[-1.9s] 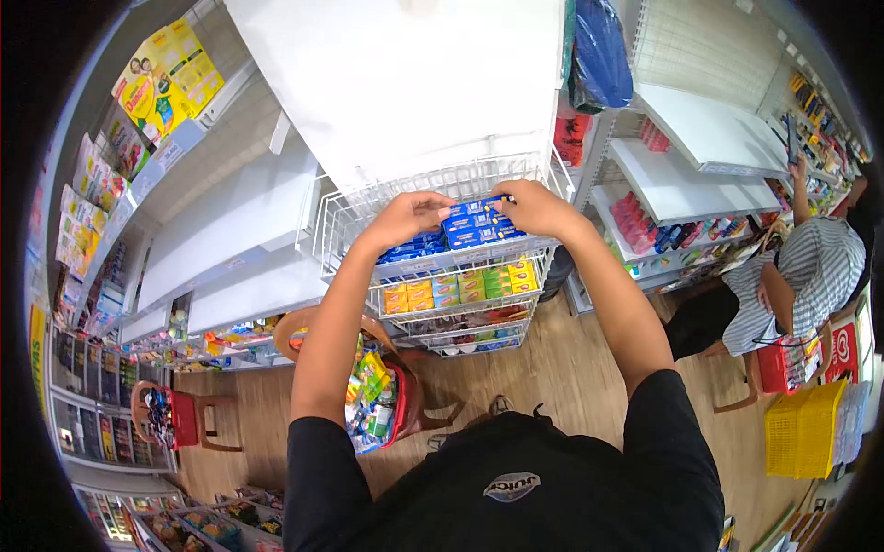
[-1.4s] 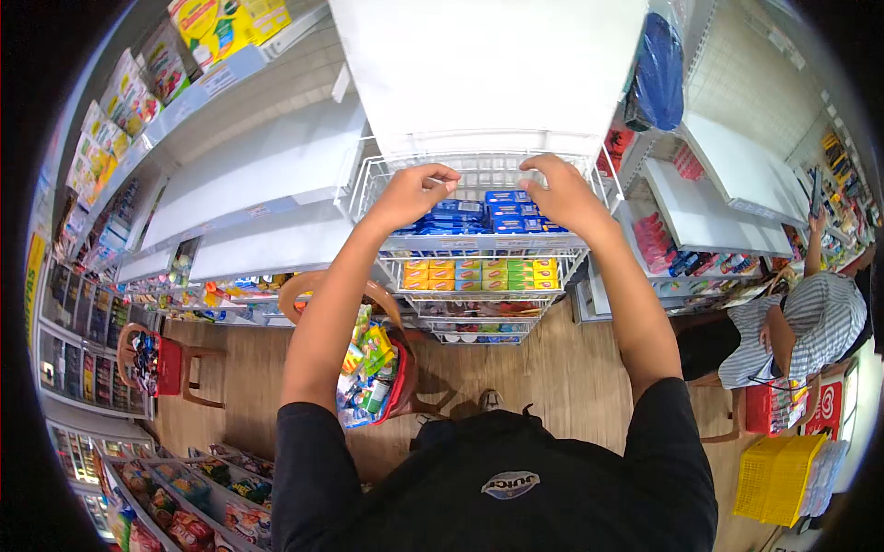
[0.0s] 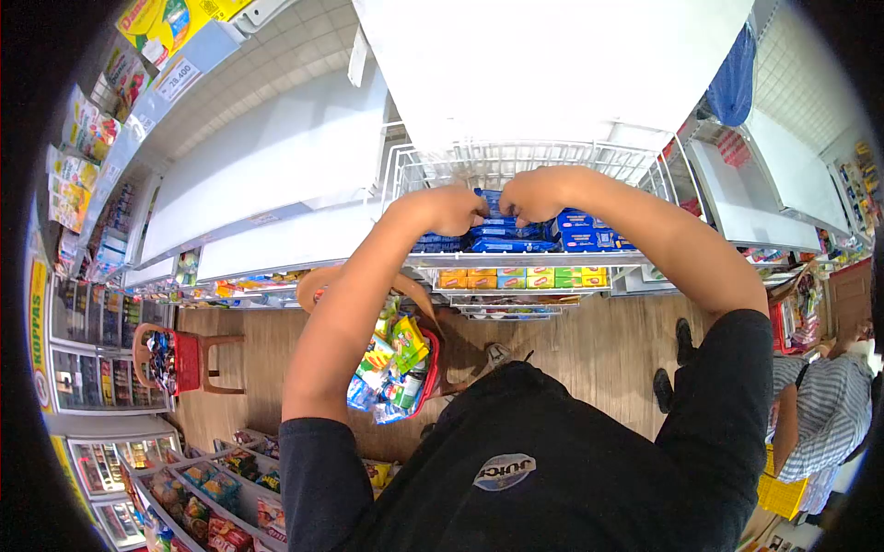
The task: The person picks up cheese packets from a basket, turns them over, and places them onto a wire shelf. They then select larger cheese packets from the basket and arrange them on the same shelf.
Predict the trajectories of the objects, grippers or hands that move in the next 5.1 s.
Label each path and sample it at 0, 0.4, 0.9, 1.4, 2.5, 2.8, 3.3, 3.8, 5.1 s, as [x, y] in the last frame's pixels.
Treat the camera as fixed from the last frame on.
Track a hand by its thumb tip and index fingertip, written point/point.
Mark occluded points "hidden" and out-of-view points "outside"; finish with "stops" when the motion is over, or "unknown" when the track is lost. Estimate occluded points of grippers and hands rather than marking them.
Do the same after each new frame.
small blue Kraft cheddar packet: [493, 203] [496, 199] [505, 200] [496, 197] [496, 191] [495, 172] [518, 189] [506, 136] [510, 209]
left hand: [478, 221]/[484, 213] [492, 218]/[501, 210] [485, 198]/[488, 191] [479, 194]/[483, 176] [479, 188]/[477, 181] [479, 164]/[474, 154] [444, 151]/[437, 130] [500, 164]/[478, 127] [490, 205]/[493, 199]
right hand: [519, 228]/[509, 216] [521, 249]/[519, 240] [512, 188]/[507, 187] [522, 202]/[521, 194] [522, 189]/[509, 178] [505, 175]/[506, 162] [525, 190]/[503, 137] [517, 137]/[525, 75] [525, 204]/[515, 198]

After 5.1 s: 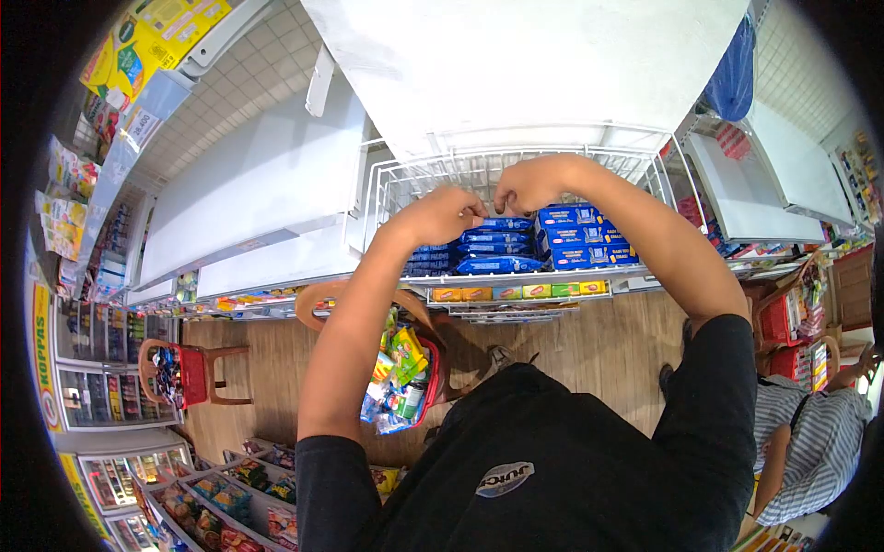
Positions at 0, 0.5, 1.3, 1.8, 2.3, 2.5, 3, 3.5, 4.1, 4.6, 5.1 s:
orange Prochiz Gold cheese pack: hidden hidden hidden hidden [350, 321] [350, 321] [350, 321] [360, 312] [357, 343] [348, 412] [339, 419]
left hand: [478, 220]/[481, 214] [476, 224]/[479, 212] [486, 218]/[485, 194] [353, 317]/[360, 311] [421, 448]/[429, 445] [415, 461]/[421, 457] [352, 401]/[354, 400] [346, 314]/[334, 304] [343, 339]/[337, 332] [317, 412]/[336, 396] [305, 411]/[313, 413]
right hand: [514, 217]/[504, 210] [521, 221]/[511, 211] [508, 208]/[501, 193] [427, 324]/[415, 322] [423, 393]/[426, 393] [422, 393]/[425, 395] [396, 356]/[397, 355] [372, 312]/[375, 311] [366, 331]/[368, 332] [347, 382]/[347, 389] [348, 389]/[342, 389]

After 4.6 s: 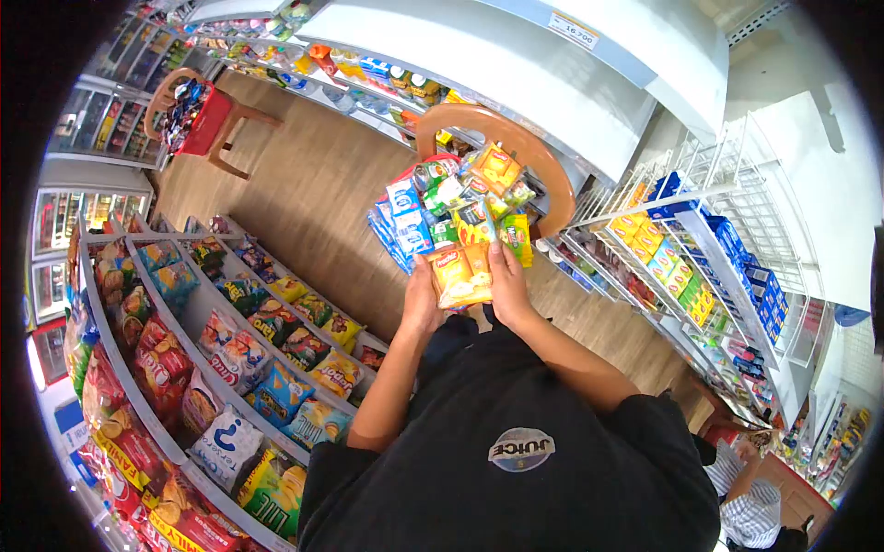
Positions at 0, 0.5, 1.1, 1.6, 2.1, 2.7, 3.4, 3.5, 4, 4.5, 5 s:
orange Prochiz Gold cheese pack: [461, 273] [478, 279] [578, 298] [773, 284] [744, 188] [703, 180] [704, 181] [705, 182] [703, 179] [696, 173] [711, 184]
left hand: [420, 250]/[453, 245] [433, 247]/[441, 254] [554, 257]/[555, 249] [807, 306]/[816, 252] [757, 182]/[770, 181] [724, 164]/[724, 163] [728, 170]/[732, 167] [730, 170]/[735, 167] [732, 160]/[736, 157] [727, 156]/[729, 155] [758, 178]/[762, 172]
right hand: [494, 241]/[479, 247] [529, 261]/[511, 253] [657, 322]/[638, 292] [817, 315]/[799, 308] [770, 220]/[780, 216] [737, 215]/[742, 202] [742, 219]/[751, 211] [744, 222]/[753, 214] [742, 219]/[752, 215] [736, 212]/[744, 203] [762, 234]/[772, 220]

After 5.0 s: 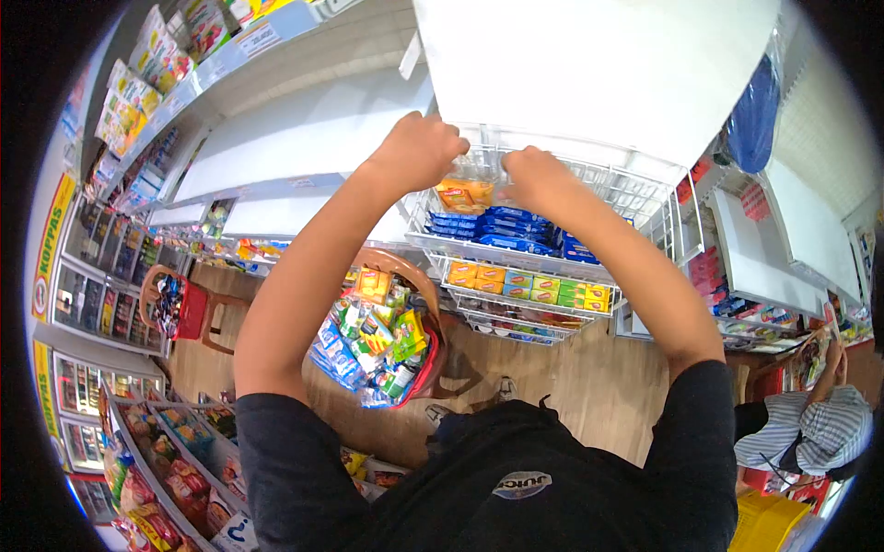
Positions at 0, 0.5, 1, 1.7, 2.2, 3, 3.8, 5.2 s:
orange Prochiz Gold cheese pack: [373, 284] [373, 284] [373, 284] [374, 283] [351, 321] [326, 333] [450, 224] [469, 161]
left hand: [443, 161]/[446, 153] [307, 363]/[314, 361] [350, 367]/[351, 368] [353, 281]/[345, 278] [317, 325]/[338, 319] [286, 336]/[305, 327] [419, 224]/[424, 174] [440, 152]/[448, 132]
right hand: [504, 192]/[514, 170] [366, 339]/[364, 336] [383, 310]/[387, 305] [381, 280]/[384, 282] [347, 292]/[348, 297] [323, 301]/[324, 303] [471, 218]/[492, 185] [480, 161]/[498, 134]

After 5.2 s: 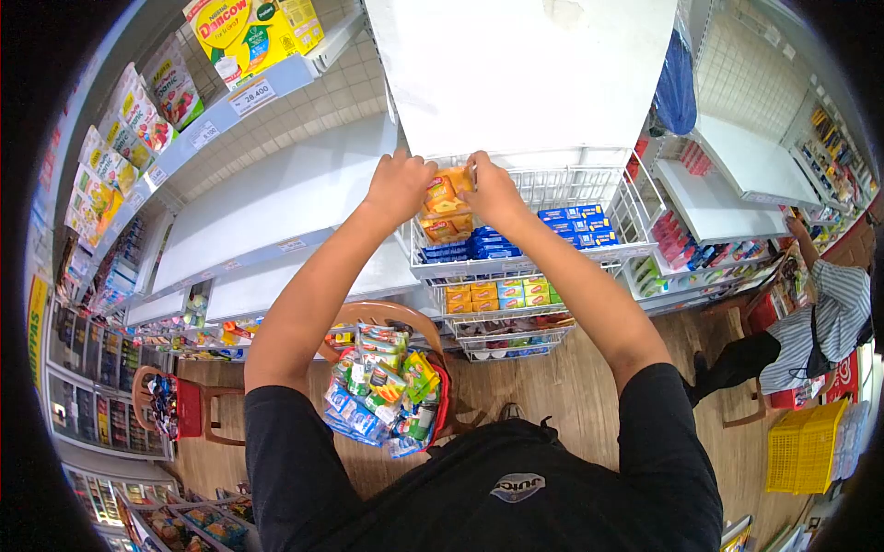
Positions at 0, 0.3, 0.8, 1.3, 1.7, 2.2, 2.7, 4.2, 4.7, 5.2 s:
yellow and light blue Prochiz cheddar pack: [387, 382] [387, 382] [387, 382] [387, 382] [387, 382] [387, 382] [387, 382] [372, 399] [371, 411] [368, 411]
left hand: [423, 188]/[426, 169] [418, 188]/[418, 171] [417, 187]/[413, 173] [417, 186]/[410, 173] [416, 177]/[405, 167] [349, 376]/[354, 376] [388, 437]/[393, 437] [341, 401]/[356, 407] [337, 425]/[352, 421] [334, 426]/[346, 418]
right hand: [460, 189]/[471, 162] [458, 193]/[476, 161] [468, 197]/[478, 181] [471, 198]/[484, 179] [491, 193]/[506, 175] [424, 356]/[424, 354] [407, 377]/[408, 374] [364, 373]/[364, 380] [360, 378]/[365, 392] [357, 378]/[357, 389]

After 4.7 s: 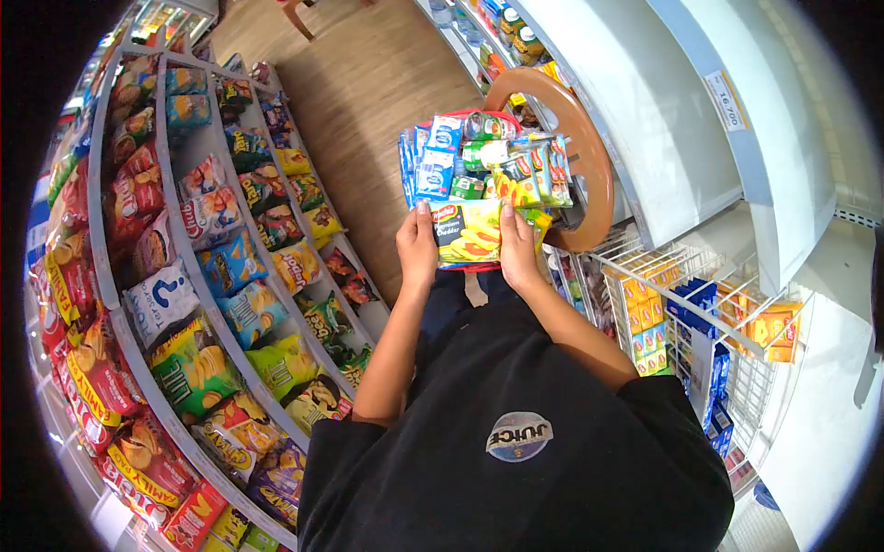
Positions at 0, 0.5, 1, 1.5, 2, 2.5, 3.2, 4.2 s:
yellow and light blue Prochiz cheddar pack: [467, 232] [468, 234] [477, 233] [588, 344] [772, 457] [747, 398] [743, 392] [746, 389]
left hand: [422, 201]/[438, 210] [420, 204]/[440, 207] [431, 207]/[457, 207] [587, 346]/[615, 306] [772, 463]/[791, 464] [760, 386]/[770, 390] [759, 378]/[755, 376] [759, 376]/[763, 379]
right hand: [509, 203]/[489, 210] [509, 205]/[489, 201] [529, 211]/[506, 202] [597, 390]/[644, 366] [764, 479]/[781, 475] [752, 420]/[762, 417] [748, 416]/[754, 411] [756, 412]/[763, 408]

